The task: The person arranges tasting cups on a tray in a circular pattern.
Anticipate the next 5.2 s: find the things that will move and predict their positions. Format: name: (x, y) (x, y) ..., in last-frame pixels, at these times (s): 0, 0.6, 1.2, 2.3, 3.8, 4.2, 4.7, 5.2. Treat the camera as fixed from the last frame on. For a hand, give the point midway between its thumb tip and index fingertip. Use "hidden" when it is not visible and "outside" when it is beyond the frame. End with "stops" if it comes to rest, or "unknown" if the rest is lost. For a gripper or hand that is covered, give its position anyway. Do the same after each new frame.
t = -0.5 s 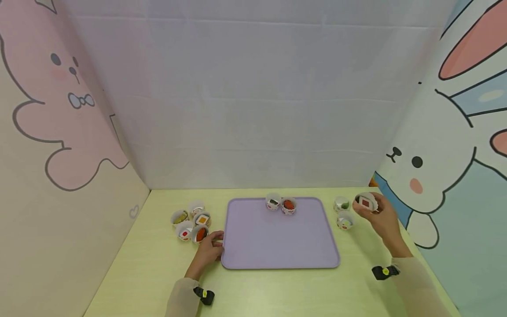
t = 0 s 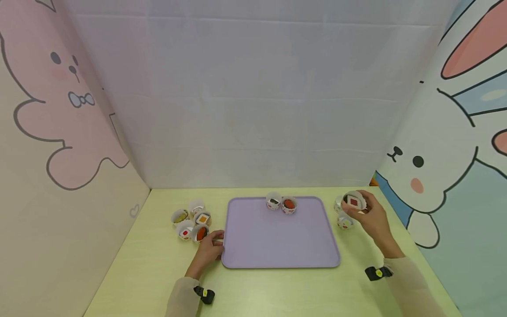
small cup with red square sushi: (354, 203) (337, 206) (320, 212) (303, 218) (299, 217) stops
right hand: (349, 200) (332, 204) (315, 210) (299, 217) (297, 213) (299, 211) (304, 208) (312, 205)

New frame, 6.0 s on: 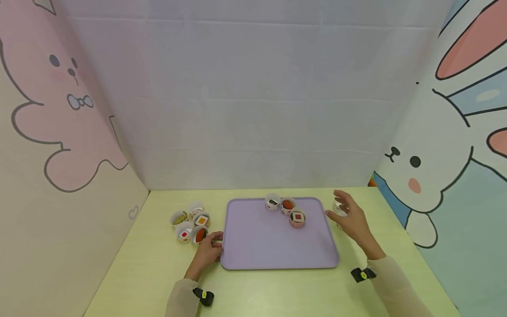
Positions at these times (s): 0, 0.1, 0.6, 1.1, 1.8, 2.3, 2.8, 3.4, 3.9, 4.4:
right hand: (330, 202) (331, 202) (340, 201) (347, 203) (350, 214) (347, 218) (343, 219) (341, 219) (341, 220) (345, 217)

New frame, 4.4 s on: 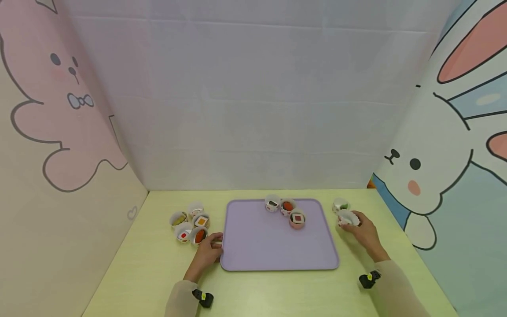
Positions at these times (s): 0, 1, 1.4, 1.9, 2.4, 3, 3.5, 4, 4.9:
small cup with pale green square sushi: (348, 219) (340, 214) (329, 220) (316, 228) (308, 233) (303, 233) (299, 234) stops
right hand: (345, 219) (336, 213) (326, 218) (315, 227) (306, 234) (301, 235) stops

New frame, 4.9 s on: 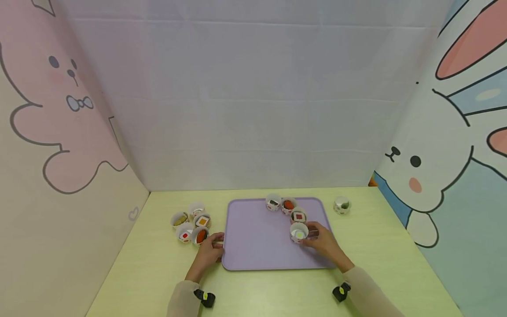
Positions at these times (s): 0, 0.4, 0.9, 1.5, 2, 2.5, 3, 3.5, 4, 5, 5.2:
right hand: (302, 233) (308, 223) (319, 211) (338, 200) (347, 195) (350, 194) (346, 197) (345, 200) (344, 202) (341, 205) (341, 205)

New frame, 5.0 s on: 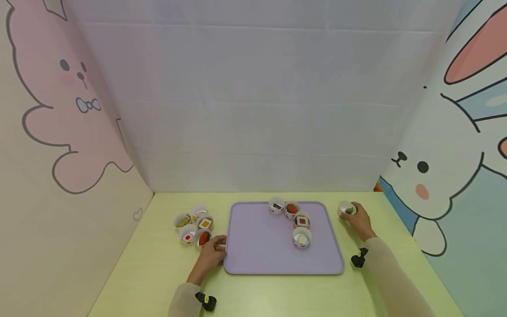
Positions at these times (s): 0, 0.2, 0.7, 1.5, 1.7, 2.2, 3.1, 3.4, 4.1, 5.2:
small cup with green and white food: (347, 210) (347, 210) (347, 211) (347, 211) (349, 210) (350, 209) (343, 206) (338, 207) (326, 217) (309, 242)
right hand: (345, 210) (345, 210) (346, 210) (345, 212) (346, 211) (347, 208) (341, 205) (335, 206) (323, 218) (306, 244)

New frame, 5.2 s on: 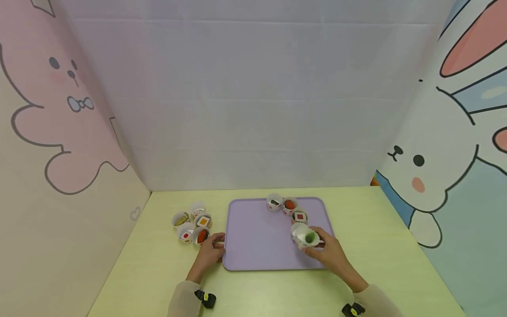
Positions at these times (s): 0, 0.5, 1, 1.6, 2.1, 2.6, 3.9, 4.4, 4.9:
small cup with green and white food: (307, 238) (301, 246) (297, 251) (295, 252) (291, 245) stops
right hand: (304, 240) (299, 248) (295, 253) (294, 253) (293, 251) (295, 250) (326, 220) (329, 226) (332, 229)

